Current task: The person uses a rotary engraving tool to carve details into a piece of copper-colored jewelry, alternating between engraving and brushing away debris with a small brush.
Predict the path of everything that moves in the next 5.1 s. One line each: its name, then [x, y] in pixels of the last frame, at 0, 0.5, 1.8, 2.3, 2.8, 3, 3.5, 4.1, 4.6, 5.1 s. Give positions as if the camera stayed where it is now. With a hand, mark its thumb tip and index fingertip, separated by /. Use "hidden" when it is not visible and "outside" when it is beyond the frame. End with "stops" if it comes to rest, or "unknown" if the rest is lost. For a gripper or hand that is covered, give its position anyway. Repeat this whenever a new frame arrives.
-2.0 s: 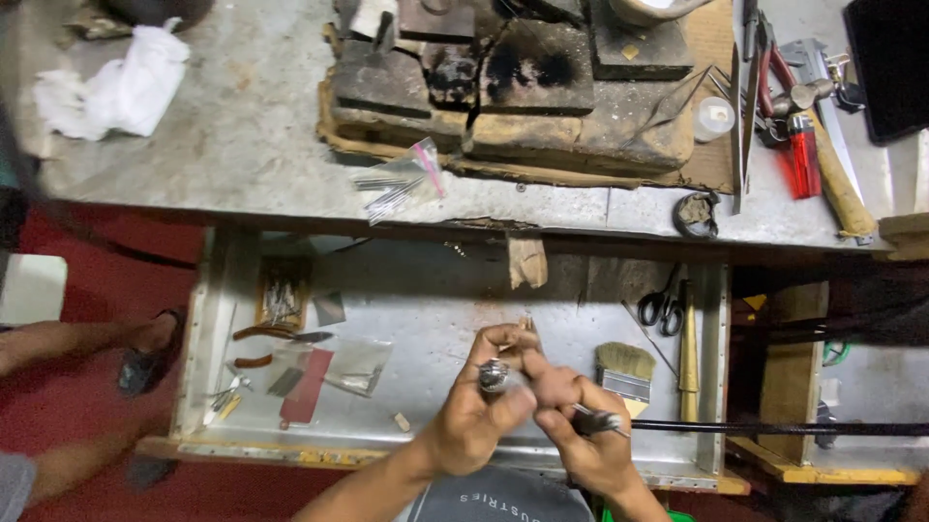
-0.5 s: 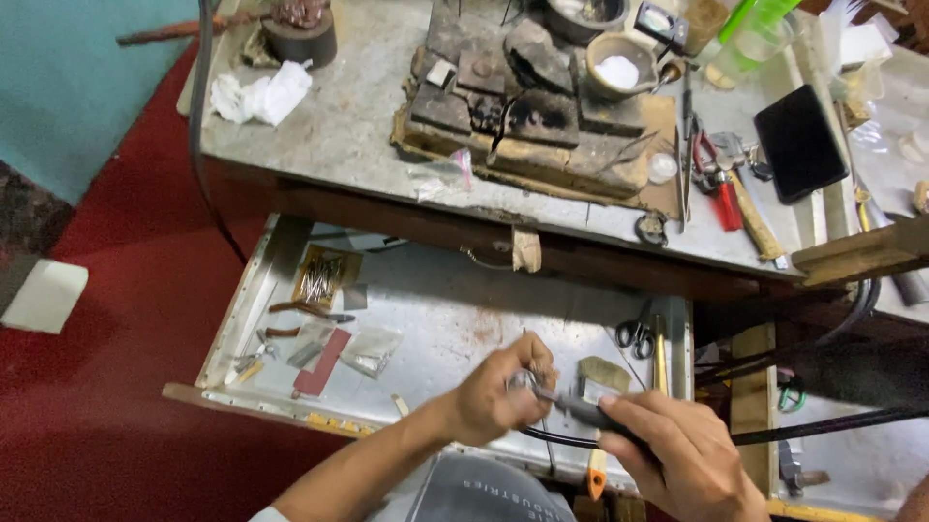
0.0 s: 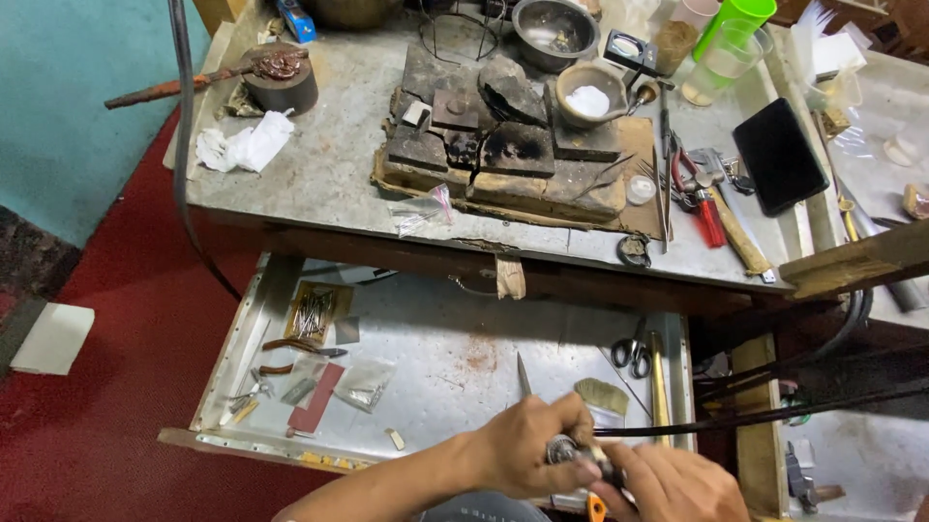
silver rotary tool handpiece: [563, 451] [495, 347] [724, 292] [718, 289] [684, 318] [670, 329] [637, 356] [566, 315] [569, 312] [572, 303]
dark-handled chuck key: [611, 471] [632, 433] [635, 403] [635, 403] [635, 403] [635, 403] [635, 403] [635, 403] [635, 403] hidden
copper-colored name ring: hidden hidden [474, 320] [493, 293] [485, 301] [488, 301] [495, 292] stops
thin metal engraving bit: hidden hidden hidden hidden hidden hidden [588, 335] [513, 290] [513, 290] [514, 282]
left hand: [597, 471]/[580, 447] [522, 342]/[510, 337] [477, 335]/[468, 320] [491, 299]/[490, 286] [490, 305]/[489, 289] [491, 306]/[490, 291] [500, 306]/[485, 293] [502, 302]/[494, 281] [506, 307]/[492, 288] [506, 304]/[496, 280]
right hand: [592, 479]/[612, 446] [629, 441]/[657, 459] [681, 256]/[681, 257] [676, 256]/[677, 254] [780, 424]/[774, 422] [739, 405]/[720, 413] [631, 342]/[623, 344] [540, 302]/[554, 306] [550, 311]/[561, 292] [545, 292]/[555, 293]

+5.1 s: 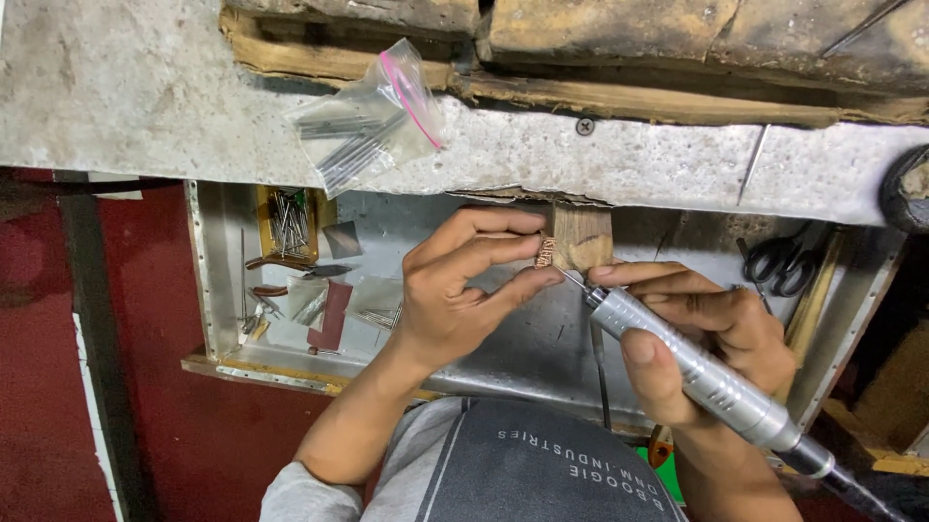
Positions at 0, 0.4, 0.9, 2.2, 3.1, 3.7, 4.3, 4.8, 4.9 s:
silver rotary tool handpiece: [694, 370] [684, 368] [683, 370] [685, 372] [689, 366] [689, 368] [688, 370] [681, 380] [678, 380]
right hand: [634, 329]/[658, 312] [624, 328]/[655, 313] [614, 331]/[654, 321] [614, 330]/[652, 318] [616, 326]/[654, 314] [613, 332]/[657, 319] [630, 332]/[659, 314] [600, 337]/[641, 316] [590, 334]/[640, 322]

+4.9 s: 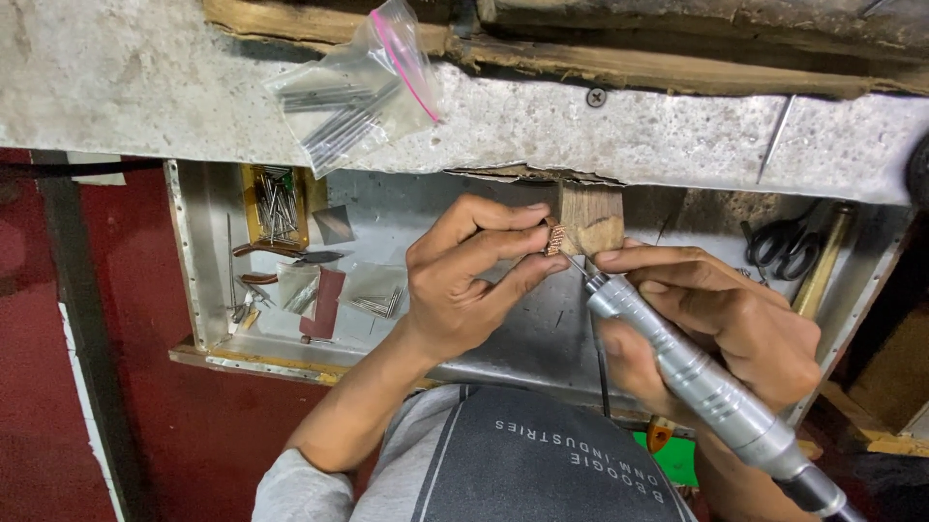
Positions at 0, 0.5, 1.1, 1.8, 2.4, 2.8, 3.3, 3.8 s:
silver rotary tool handpiece: [692, 371] [698, 372] [706, 371] [692, 381] [679, 386] [721, 395] [691, 378] [688, 381]
thin metal engraving bit: [576, 264] [578, 264] [587, 271] [581, 267] [576, 264] [601, 278] [583, 270] [581, 266]
right hand: [599, 324]/[651, 310] [605, 326]/[651, 308] [636, 332]/[669, 313] [590, 328]/[651, 303] [578, 324]/[638, 299] [651, 342]/[675, 321] [621, 331]/[659, 315] [586, 324]/[652, 318]

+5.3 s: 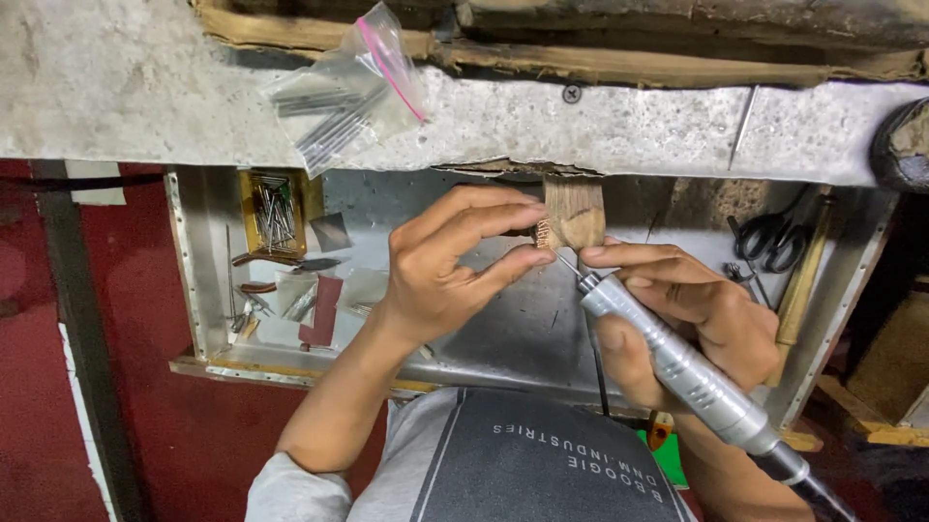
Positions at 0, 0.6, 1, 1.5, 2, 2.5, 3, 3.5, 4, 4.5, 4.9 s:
silver rotary tool handpiece: [676, 362] [650, 363] [652, 358] [657, 358] [645, 363] [699, 375] [663, 358] [659, 357] [665, 362] [745, 245] [703, 244]
copper-colored name ring: [543, 233] [543, 233] [543, 235] [544, 234] [544, 235] [545, 235] [544, 235] [546, 233] [546, 233] [512, 304] [522, 388]
thin metal engraving bit: [568, 264] [537, 251] [525, 239] [517, 231] [508, 234] hidden [538, 250] [517, 225] hidden [685, 228] [642, 253]
left hand: [551, 253]/[536, 209] [552, 251]/[540, 211] [552, 251]/[540, 214] [553, 250]/[541, 213] [550, 250]/[541, 213] [556, 253]/[537, 210] [554, 253]/[538, 211] [552, 251]/[543, 215] [554, 250]/[542, 211] [537, 311]/[503, 294] [546, 399]/[510, 381]
right hand: [609, 317]/[643, 308] [580, 317]/[626, 290] [567, 310]/[627, 301] [562, 309]/[625, 303] [557, 315]/[620, 298] [638, 324]/[665, 314] [595, 313]/[636, 300] [569, 306]/[627, 306] [582, 318]/[636, 304] [718, 223]/[703, 237] [703, 342]/[681, 300]

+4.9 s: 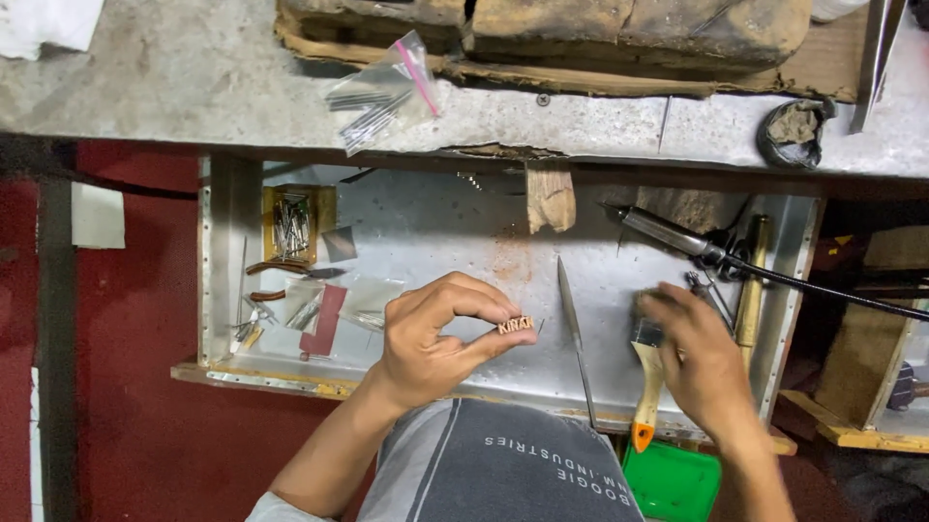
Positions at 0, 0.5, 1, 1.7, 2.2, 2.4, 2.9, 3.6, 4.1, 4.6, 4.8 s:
silver rotary tool handpiece: [668, 233] [668, 233] [668, 233] [668, 233] [668, 233] [668, 233] [668, 233] [519, 304] [579, 337] [555, 334] [548, 341]
dark-handled chuck key: [711, 297] [711, 297] [711, 297] [711, 297] [711, 297] [711, 297] [711, 297] [711, 297] [729, 292] [697, 384] [683, 378]
copper-colored name ring: [514, 325] [525, 331] [481, 338] [485, 357] [447, 338] [346, 276] [441, 307] [450, 314] [456, 318] stops
paintbrush with orange-tipped handle: [650, 362] [706, 408] [554, 364] [771, 285] [655, 236] [658, 317] [657, 331] stops
thin metal engraving bit: [602, 204] hidden hidden hidden hidden hidden hidden [483, 280] hidden hidden hidden
left hand: [534, 337]/[504, 315] [520, 340]/[522, 343] [482, 352]/[472, 342] [493, 377]/[485, 364] [451, 356]/[447, 342] [340, 288]/[328, 272] [440, 313]/[443, 286] [537, 306]/[545, 295] [577, 330]/[598, 330] [559, 328]/[577, 343] [560, 353]/[572, 364]
right hand: [673, 338]/[649, 298] [631, 383]/[649, 352] [560, 292]/[546, 272] [723, 266]/[740, 278] [630, 244]/[652, 251] [668, 324]/[657, 284] [695, 327]/[690, 303] [699, 334]/[698, 328] [718, 318]/[737, 315] [668, 395]/[686, 344] [647, 397]/[659, 344]

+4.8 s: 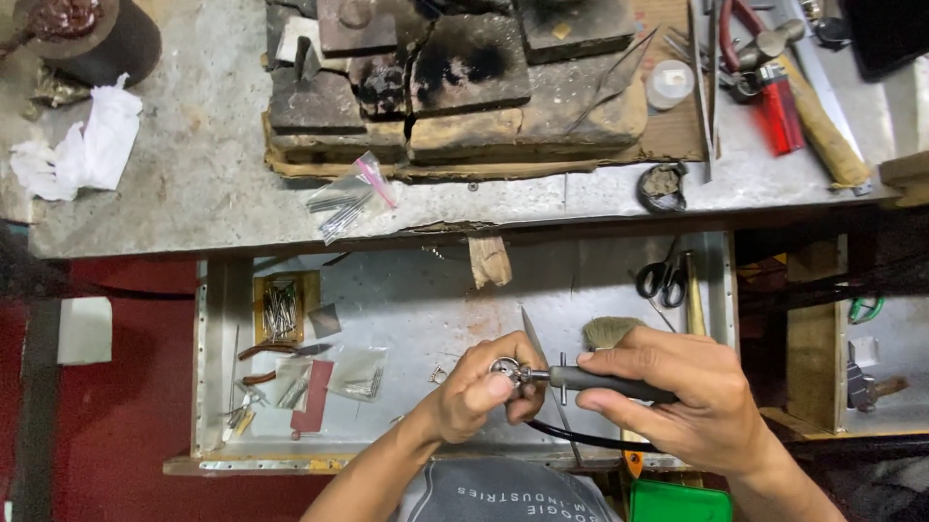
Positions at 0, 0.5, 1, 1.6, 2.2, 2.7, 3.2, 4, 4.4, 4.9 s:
silver rotary tool handpiece: [507, 376] [516, 369] [514, 357] [546, 355] [582, 308] stops
dark-handled chuck key: [602, 383] [595, 380] [558, 366] [647, 311] stops
small clear plastic bag of bits: [357, 371] [357, 371] [357, 371] [357, 371] [357, 371] [357, 371] [357, 371] [357, 371] [375, 356] [478, 347]
left hand: [513, 382]/[529, 393] [523, 374]/[538, 382] [514, 353]/[535, 364] [495, 320]/[518, 316] [509, 361]/[514, 349] [359, 321]/[371, 307] [355, 283]/[330, 247] [323, 347]/[326, 324] [322, 357]/[323, 334] [446, 352]/[470, 348]
right hand: [583, 405]/[585, 360] [579, 403]/[587, 357] [583, 384]/[577, 355] [569, 379]/[563, 353] [532, 371]/[540, 353] [438, 196]/[443, 188] [403, 201]/[385, 175] [418, 354]/[416, 340] [389, 376]/[390, 371] [484, 380]/[489, 361]

